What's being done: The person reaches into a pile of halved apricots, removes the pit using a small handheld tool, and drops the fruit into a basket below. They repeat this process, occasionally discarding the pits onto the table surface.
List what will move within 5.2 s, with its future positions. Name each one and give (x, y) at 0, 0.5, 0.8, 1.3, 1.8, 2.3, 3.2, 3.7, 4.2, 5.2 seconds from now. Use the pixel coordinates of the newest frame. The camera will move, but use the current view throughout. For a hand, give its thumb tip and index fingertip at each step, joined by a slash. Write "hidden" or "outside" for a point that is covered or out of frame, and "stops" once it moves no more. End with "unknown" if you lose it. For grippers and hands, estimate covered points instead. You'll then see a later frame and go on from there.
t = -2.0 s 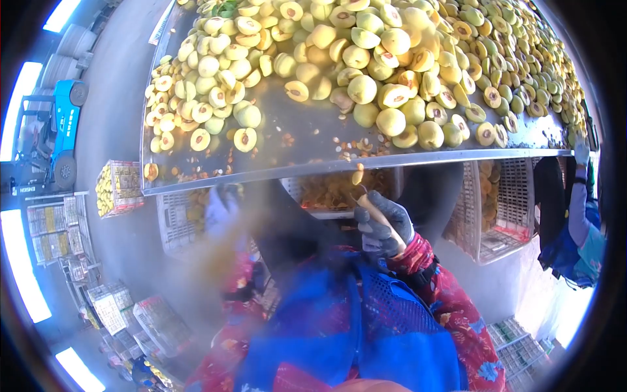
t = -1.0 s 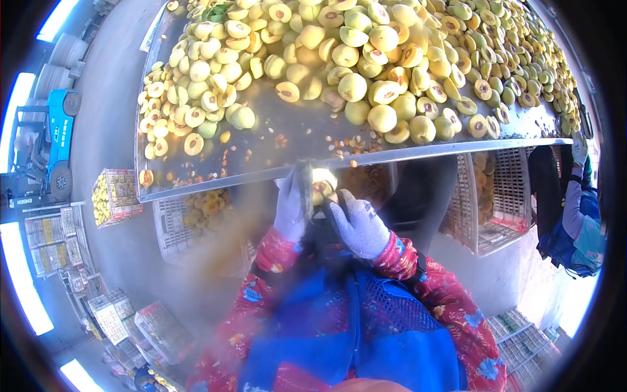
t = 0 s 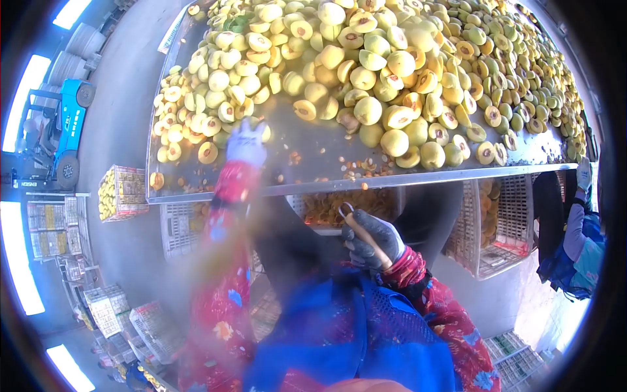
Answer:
wooden-handled pitting tool: (363, 234) (346, 215) (351, 248) (372, 229) (384, 231) (359, 216) (369, 253) (365, 241) (375, 233) (369, 210)
apricot half: (260, 132) (322, 195) (338, 205) (270, 208) hidden hidden hidden hidden hidden hidden
apricot half: (305, 110) (305, 110) (305, 110) (305, 110) (312, 114) (337, 193) (353, 209) (330, 209) hidden hidden
apricot half: (315, 93) (315, 93) (315, 93) (315, 93) (315, 93) (315, 93) (315, 93) (315, 93) (315, 93) (339, 193)
left hand: (258, 145)/(254, 125) (304, 175)/(324, 175) (314, 190)/(330, 189) (256, 199)/(250, 193) (312, 119)/(304, 98) (327, 196)/(325, 173) (342, 199)/(345, 195) (312, 194)/(326, 195) (304, 110)/(300, 91) (337, 187)/(340, 180)
right hand: (364, 210)/(353, 234) (343, 229)/(343, 221) (337, 236)/(343, 238) (371, 210)/(356, 218) (381, 209)/(367, 217) (357, 222)/(358, 219) (358, 228)/(349, 239) (361, 220)/(350, 226) (373, 212)/(352, 220) (354, 198)/(352, 199)

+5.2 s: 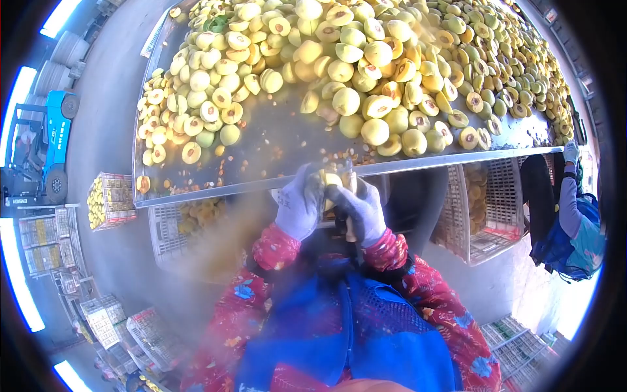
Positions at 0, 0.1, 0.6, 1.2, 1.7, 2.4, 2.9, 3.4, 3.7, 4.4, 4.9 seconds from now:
wooden-handled pitting tool: (351, 198) (351, 193) (332, 208) (335, 243) (344, 234) (362, 224) (357, 196) (349, 226) (351, 235) (360, 221) (368, 223)
apricot half: (321, 183) (318, 184) (307, 191) (318, 199) (324, 201) hidden hidden hidden hidden hidden hidden
apricot half: (333, 183) (332, 184) (336, 147) (336, 147) (336, 147) (336, 147) (330, 160) (336, 184) (339, 190) (210, 196) hidden
left hand: (317, 176)/(321, 170) (310, 176)/(315, 167) (302, 185)/(301, 172) (299, 199)/(301, 186) (303, 189)/(326, 190) (323, 148)/(302, 131) (331, 159)/(332, 147) (320, 176)/(326, 171) (324, 182)/(328, 176) (217, 192)/(201, 184) (310, 119)/(300, 98)
right hand: (334, 187)/(333, 188) (342, 174)/(334, 183) (334, 212)/(338, 204) (320, 226)/(325, 229) (335, 209)/(330, 233) (355, 208)/(341, 215) (355, 204)/(354, 196) (339, 216)/(339, 210) (338, 221)/(338, 222) (356, 199)/(345, 219) (362, 203)/(354, 223)

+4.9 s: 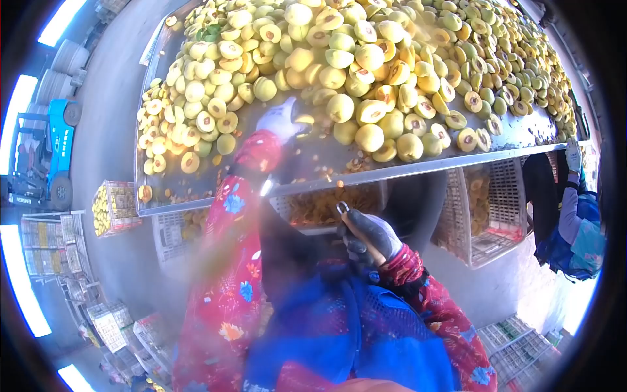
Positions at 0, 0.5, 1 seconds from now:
wooden-handled pitting tool: (360, 233) (334, 212) (341, 240)
apricot half: (304, 121) (313, 195) (324, 193)
left hand: (303, 127)/(292, 106) (304, 179)/(316, 178) (307, 189)/(312, 183)
right hand: (352, 213)/(345, 233) (329, 219)/(337, 213) (326, 220)/(325, 228)

